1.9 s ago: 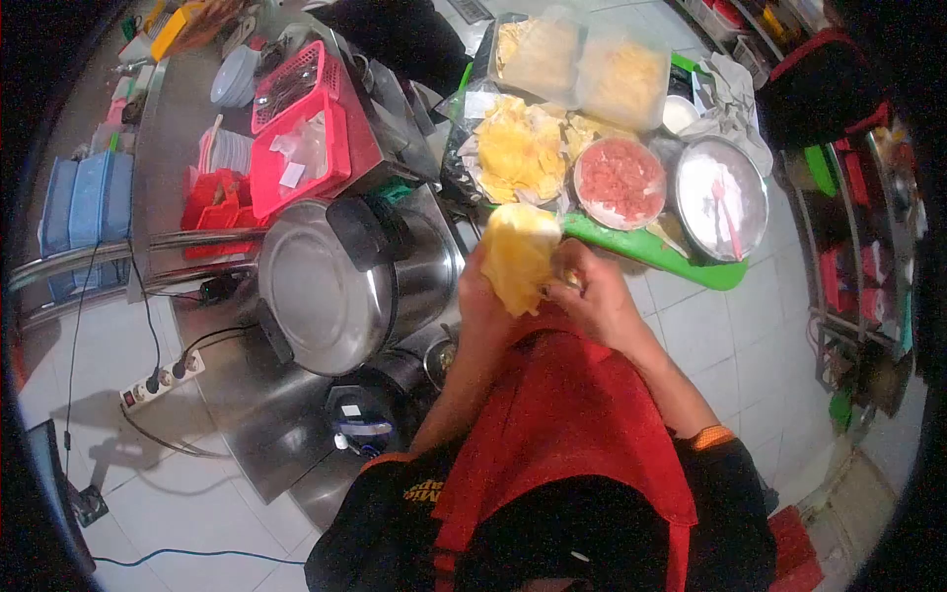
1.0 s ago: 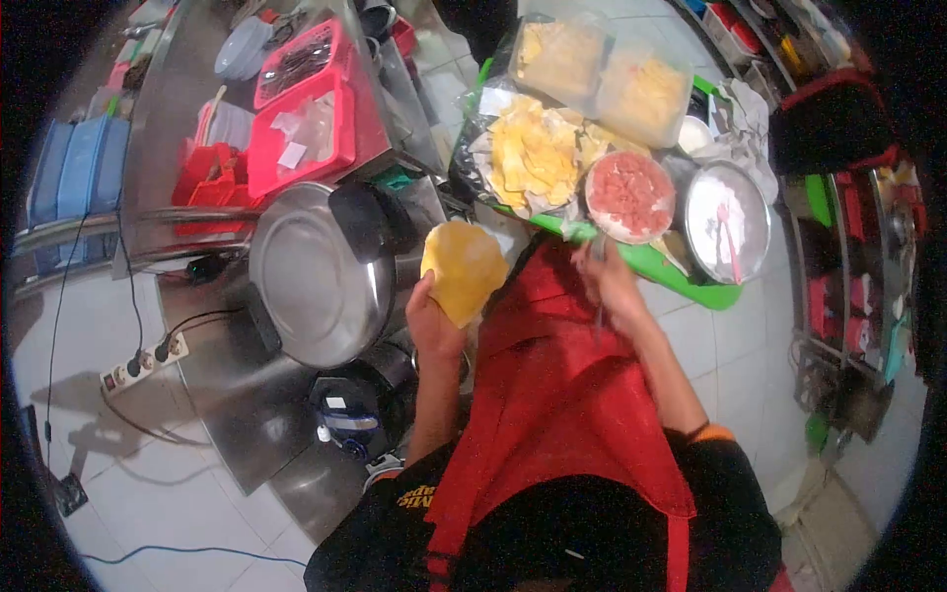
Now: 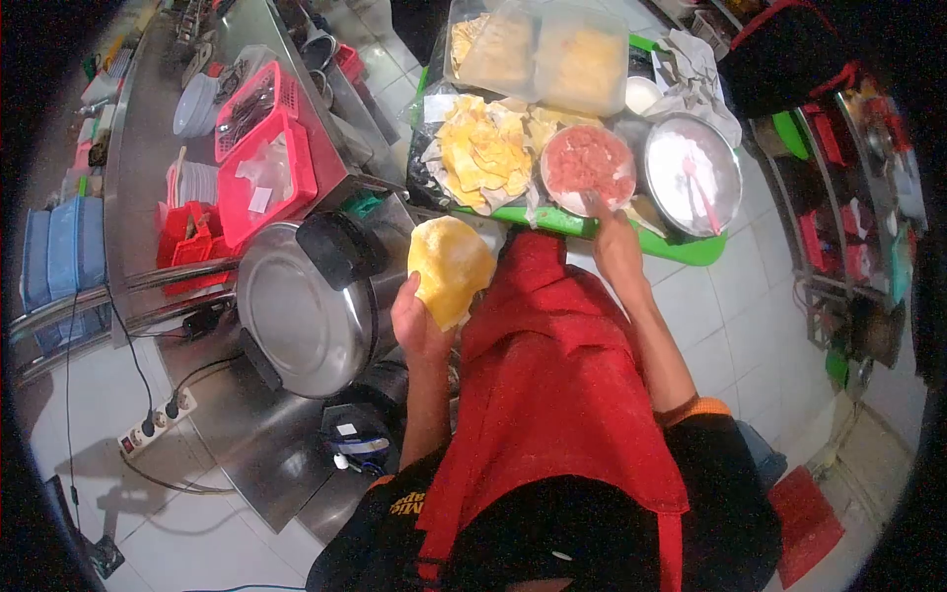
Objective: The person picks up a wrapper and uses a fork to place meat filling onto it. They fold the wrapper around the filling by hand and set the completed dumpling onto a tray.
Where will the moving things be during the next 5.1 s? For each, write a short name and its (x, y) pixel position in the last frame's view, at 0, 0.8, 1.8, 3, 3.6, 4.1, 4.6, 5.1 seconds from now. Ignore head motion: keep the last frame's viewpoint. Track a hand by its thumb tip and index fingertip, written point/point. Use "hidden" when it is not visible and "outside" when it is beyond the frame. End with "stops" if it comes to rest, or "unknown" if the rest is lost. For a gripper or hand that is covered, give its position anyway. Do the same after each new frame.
yellow dumpling wrapper: (450, 269) (456, 267) (479, 265) (498, 265) (510, 256) (479, 253) (491, 261) (486, 258)
metal fork: (599, 210) (603, 211) (594, 215) hidden (544, 270) (596, 219) (580, 204) (579, 205)
left hand: (415, 282)/(436, 252) (417, 274)/(445, 250) (427, 267)/(463, 243) (453, 266)/(495, 243) (483, 255)/(514, 235) (467, 250)/(470, 229) (478, 258)/(477, 236) (471, 257)/(477, 236)
right hand: (609, 228)/(595, 196) (609, 228)/(602, 208) (616, 246)/(600, 224) (594, 295)/(565, 258) (556, 270)/(547, 246) (616, 241)/(608, 219) (592, 212)/(581, 196) (592, 216)/(584, 200)

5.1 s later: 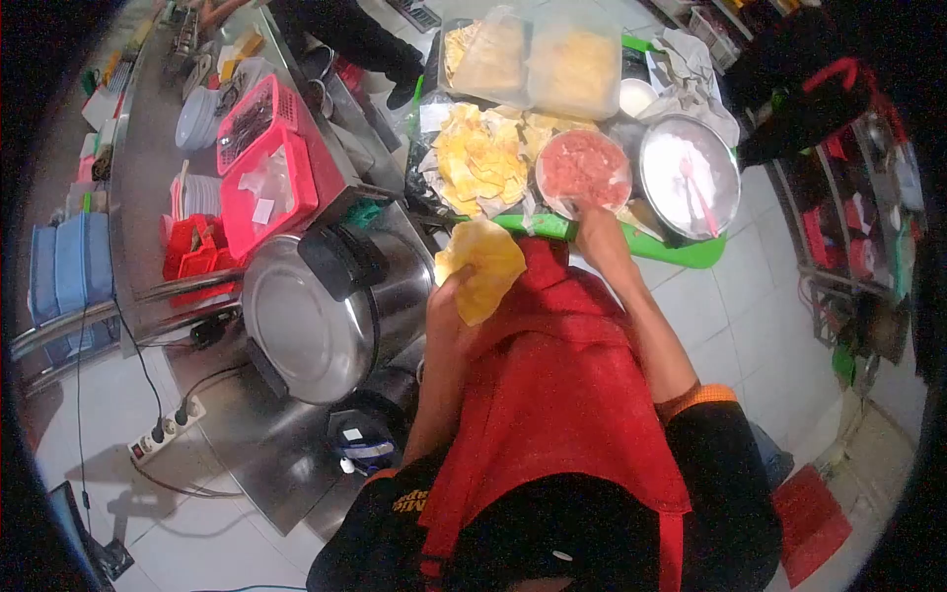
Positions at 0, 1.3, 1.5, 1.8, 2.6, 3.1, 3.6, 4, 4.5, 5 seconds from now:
yellow dumpling wrapper: (481, 268) (478, 274) (479, 272) (480, 271) (488, 272) (514, 266) (510, 267) (515, 267) (525, 262) (522, 261)
metal fork: (574, 212) (580, 211) (592, 218) (573, 210) (599, 218) (564, 229) (565, 256) (563, 268) (560, 282) hidden
left hand: (466, 268)/(472, 246) (461, 270)/(474, 251) (459, 269)/(474, 250) (462, 270)/(476, 253) (447, 276)/(476, 255) (459, 266)/(497, 245) (462, 273)/(503, 242) (511, 263)/(525, 235) (537, 258)/(535, 245) (541, 264)/(535, 247)
right hand: (587, 222)/(580, 207) (589, 218)/(580, 200) (597, 222)/(585, 208) (586, 217)/(573, 200) (609, 230)/(595, 207) (583, 252)/(569, 224) (583, 262)/(572, 244) (577, 284)/(549, 254) (587, 290)/(566, 250) (571, 298)/(558, 253)

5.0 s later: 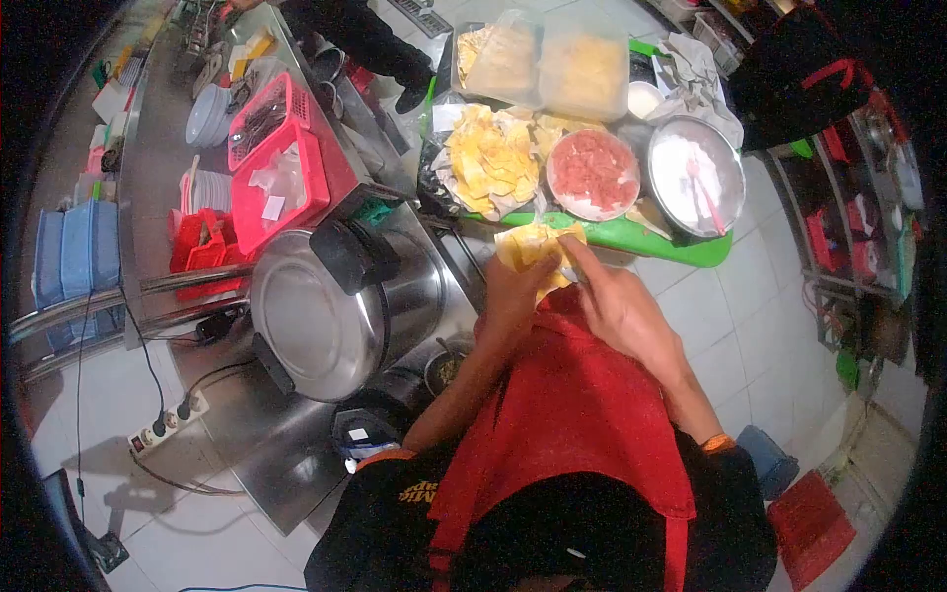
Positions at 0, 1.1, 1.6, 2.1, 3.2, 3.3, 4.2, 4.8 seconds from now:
yellow dumpling wrapper: (537, 252) (537, 272) (554, 285) (562, 283) (559, 274) (558, 273) (556, 270) (550, 262)
metal fork: hidden (588, 263) (605, 274) (610, 271) (607, 266) (611, 267) hidden hidden
left hand: (555, 255)/(549, 239) (474, 233)/(545, 220) (518, 222)/(582, 234) (528, 222)/(573, 240) (560, 257)/(564, 232) (557, 253)/(561, 230) (546, 240)/(552, 229) (530, 239)/(542, 230)
right hand: (586, 287)/(573, 242) (583, 275)/(579, 246) (593, 287)/(583, 266) (596, 289)/(575, 266) (617, 281)/(603, 241) (620, 282)/(605, 246) (618, 275)/(602, 256) (616, 266)/(619, 233)

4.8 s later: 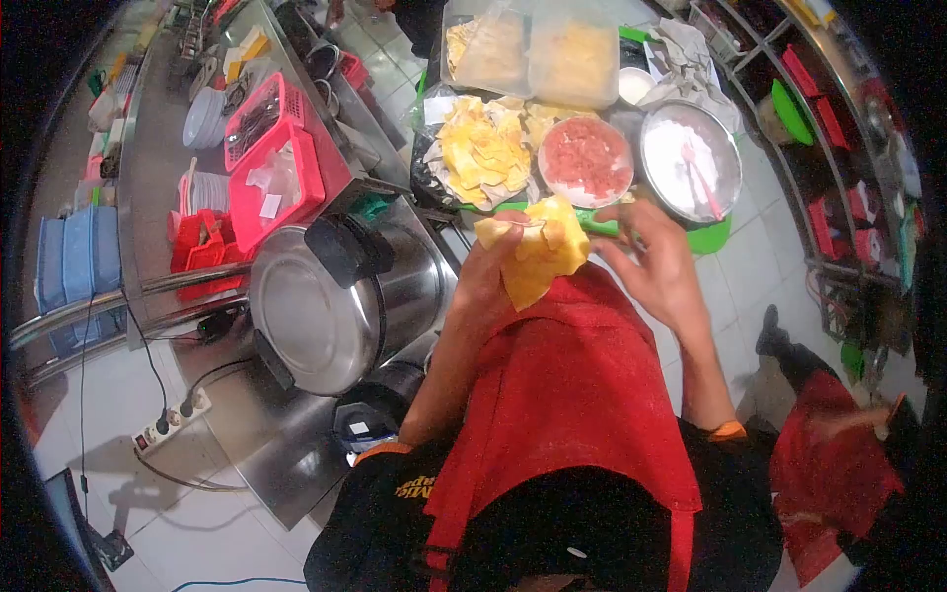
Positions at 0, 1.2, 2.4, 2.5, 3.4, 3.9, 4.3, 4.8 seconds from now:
yellow dumpling wrapper: (537, 250) (545, 253) (539, 230) (546, 234) (428, 266) (433, 251) (492, 207) (481, 236)
metal fork: hidden hidden hidden hidden (560, 183) (547, 188) (578, 213) (554, 229)
left hand: (515, 227)/(528, 218) (527, 240)/(553, 219) (508, 213)/(537, 200) (531, 225)/(542, 199) (407, 272)/(402, 237) (408, 260)/(405, 222) (464, 214)/(466, 163) (468, 241)/(487, 228)
right hand: (604, 251)/(606, 217) (584, 270)/(574, 242) (562, 288)/(560, 255) (559, 298)/(558, 260) (539, 192)/(539, 187) (517, 195)/(521, 177) (539, 200)/(534, 191) (530, 227)/(537, 208)

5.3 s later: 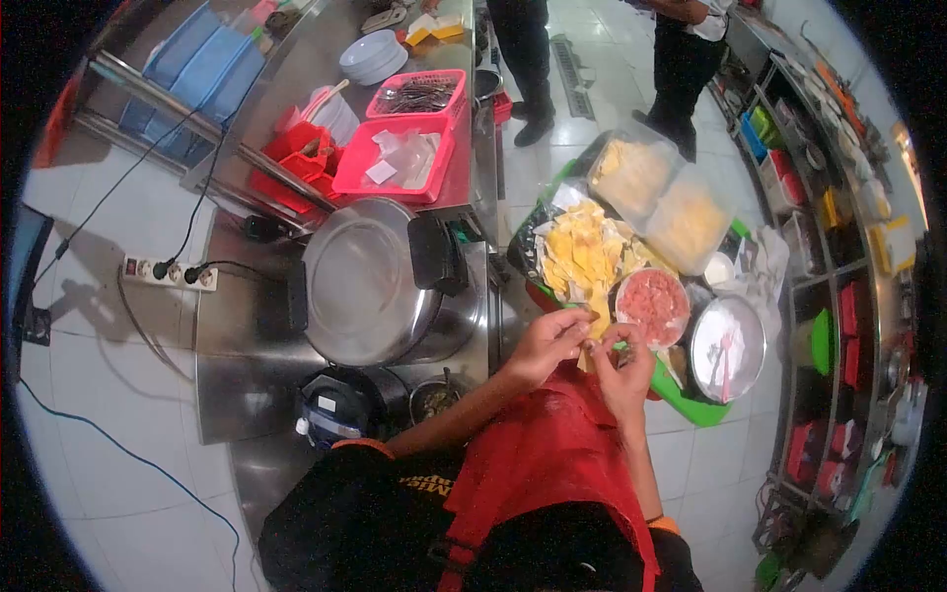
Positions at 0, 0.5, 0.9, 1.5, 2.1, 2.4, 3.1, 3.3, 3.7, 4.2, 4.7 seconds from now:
yellow dumpling wrapper: (595, 326) (592, 339) (605, 331) (560, 301) (604, 368) (637, 383) (659, 434) (669, 457) (647, 550) (658, 577) outside
metal fork: (621, 352) (619, 360) (641, 373) (666, 403) hidden hidden (583, 589) outside (613, 589) outside outside
left hand: (582, 324)/(592, 320) (583, 327)/(589, 321) (578, 314)/(590, 313) (538, 291)/(551, 280) (606, 354)/(616, 329) (640, 367)/(648, 365) (673, 425)/(674, 432) (681, 451)/(685, 453) (662, 558)/(655, 562) (661, 583)/(659, 581) outside
right hand: (594, 340)/(606, 337) (605, 346)/(608, 344) (640, 346)/(640, 344) (705, 366)/(700, 366) (612, 363)/(609, 358) (643, 393)/(638, 388) outside outside outside outside outside

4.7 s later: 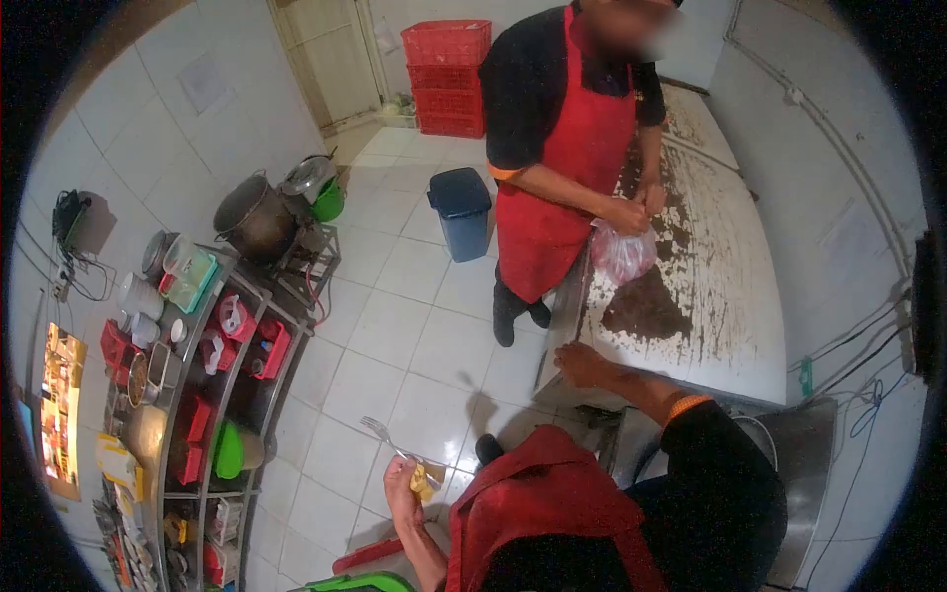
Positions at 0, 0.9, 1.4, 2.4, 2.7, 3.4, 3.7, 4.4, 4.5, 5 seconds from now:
yellow dumpling wrapper: (425, 482) (538, 432) (541, 458) outside outside outside outside outside outside outside
metal fork: (388, 440) (489, 398) (490, 426) (414, 579) outside outside outside outside outside hidden
left hand: (410, 461)/(411, 465) (516, 414)/(519, 419) (521, 443)/(523, 446) outside outside outside outside outside outside outside
right hand: (567, 372)/(561, 361) (625, 366)/(621, 340) (623, 370)/(620, 347) (414, 580)/(418, 581) outside outside outside outside outside outside

